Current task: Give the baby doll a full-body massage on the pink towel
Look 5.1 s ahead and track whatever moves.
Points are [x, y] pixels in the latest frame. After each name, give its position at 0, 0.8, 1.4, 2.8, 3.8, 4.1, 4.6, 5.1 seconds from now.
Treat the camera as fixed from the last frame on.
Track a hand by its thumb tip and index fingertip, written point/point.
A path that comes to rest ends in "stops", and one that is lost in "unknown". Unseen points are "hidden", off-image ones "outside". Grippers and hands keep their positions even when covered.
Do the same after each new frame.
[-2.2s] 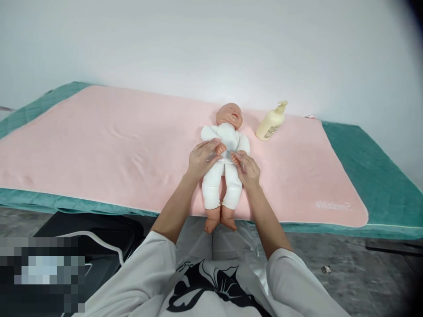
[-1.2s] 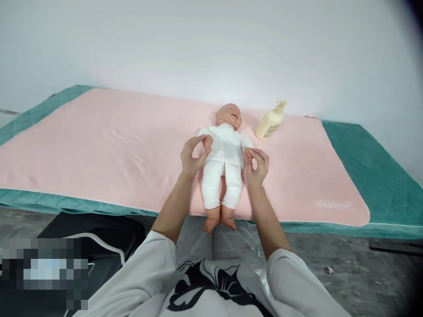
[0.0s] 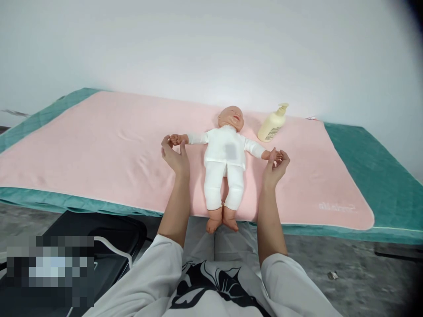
left hand: [182, 143]/[170, 134] [225, 155]/[231, 154] [223, 154]/[228, 149] [181, 145]/[164, 144] [190, 153]/[168, 143] [188, 152]/[169, 144] [185, 147]/[168, 139] [198, 125]/[174, 111]
right hand: [273, 155]/[280, 151] [238, 165]/[232, 162] [242, 164]/[236, 159] [274, 157]/[276, 160] [260, 162]/[275, 158] [260, 163]/[274, 158] [265, 157]/[287, 147] [257, 132]/[272, 120]

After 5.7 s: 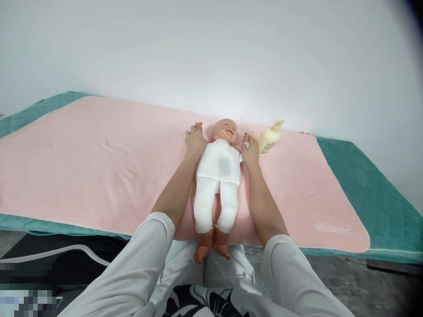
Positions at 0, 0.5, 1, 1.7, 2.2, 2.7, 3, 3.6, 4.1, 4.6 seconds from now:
left hand: [202, 140]/[198, 123] [204, 140]/[203, 131] [195, 125]/[185, 109] [184, 176]/[182, 165] [188, 181]/[186, 170] [185, 144]/[174, 134] [199, 127]/[190, 117] [206, 136]/[201, 130] [207, 132]/[198, 122] [193, 138]/[184, 134]
right hand: [244, 144]/[247, 134] [243, 143]/[245, 136] [257, 139]/[267, 128] [255, 187]/[263, 175] [251, 191]/[251, 182] [263, 156]/[274, 146] [249, 143]/[257, 128] [243, 139]/[242, 136] [243, 140]/[246, 131] [257, 150]/[265, 143]

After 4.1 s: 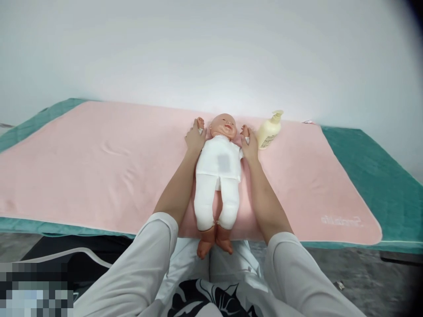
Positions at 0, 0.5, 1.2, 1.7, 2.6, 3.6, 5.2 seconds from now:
left hand: [205, 129]/[196, 120] [190, 136]/[181, 133] [190, 174]/[186, 168] [187, 173]/[180, 162] [201, 130]/[191, 118] [202, 130]/[191, 118] [184, 171]/[171, 160]
right hand: [242, 135]/[245, 126] [257, 144]/[265, 137] [250, 182]/[252, 173] [252, 179]/[262, 170] [244, 138]/[246, 131] [248, 139]/[258, 131] [254, 178]/[261, 171]

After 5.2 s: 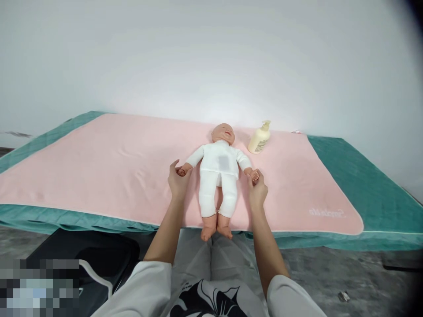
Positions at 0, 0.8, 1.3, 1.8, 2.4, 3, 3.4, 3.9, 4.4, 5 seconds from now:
left hand: [190, 170]/[179, 160] [202, 137]/[194, 126] [206, 135]/[204, 136] [201, 136]/[192, 127] [193, 146]/[181, 140] [193, 170]/[188, 162] [194, 172]/[188, 163] [193, 172]/[189, 163] [194, 172]/[189, 163] [190, 168]/[186, 162]

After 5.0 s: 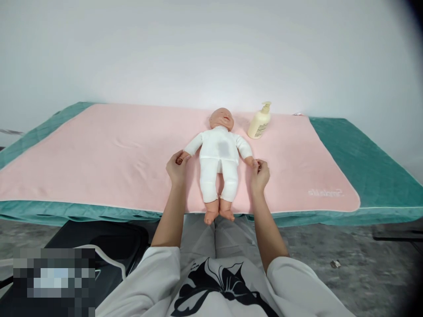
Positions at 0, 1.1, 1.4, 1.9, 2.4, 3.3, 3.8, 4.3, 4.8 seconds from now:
left hand: [188, 156]/[183, 151] [172, 151]/[173, 148] [172, 147]/[170, 148] [166, 146]/[166, 144] [166, 147]/[166, 145] [165, 146]/[167, 144] [166, 145]/[167, 144] [166, 144]/[167, 144] [169, 146]/[165, 144]
right hand: [257, 161]/[255, 161] [263, 153]/[263, 152] [265, 150]/[263, 152] [268, 151]/[264, 150] [269, 150]/[265, 154] [269, 147]/[269, 149] stops

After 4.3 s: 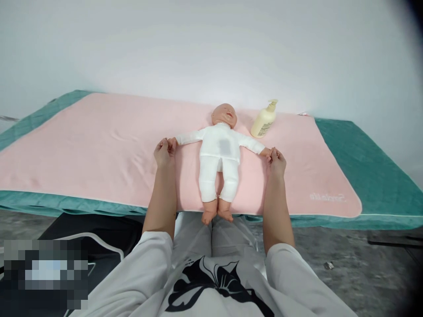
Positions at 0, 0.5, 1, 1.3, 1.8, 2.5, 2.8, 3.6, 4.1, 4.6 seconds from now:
left hand: [165, 139]/[167, 139] [169, 141]/[165, 139] [164, 140]/[166, 139] [165, 141]/[164, 139] [167, 140]/[166, 140] [167, 141]/[164, 139] [170, 141]/[164, 139] [187, 198]/[185, 190] [216, 221]/[211, 219] [207, 216]/[202, 213]

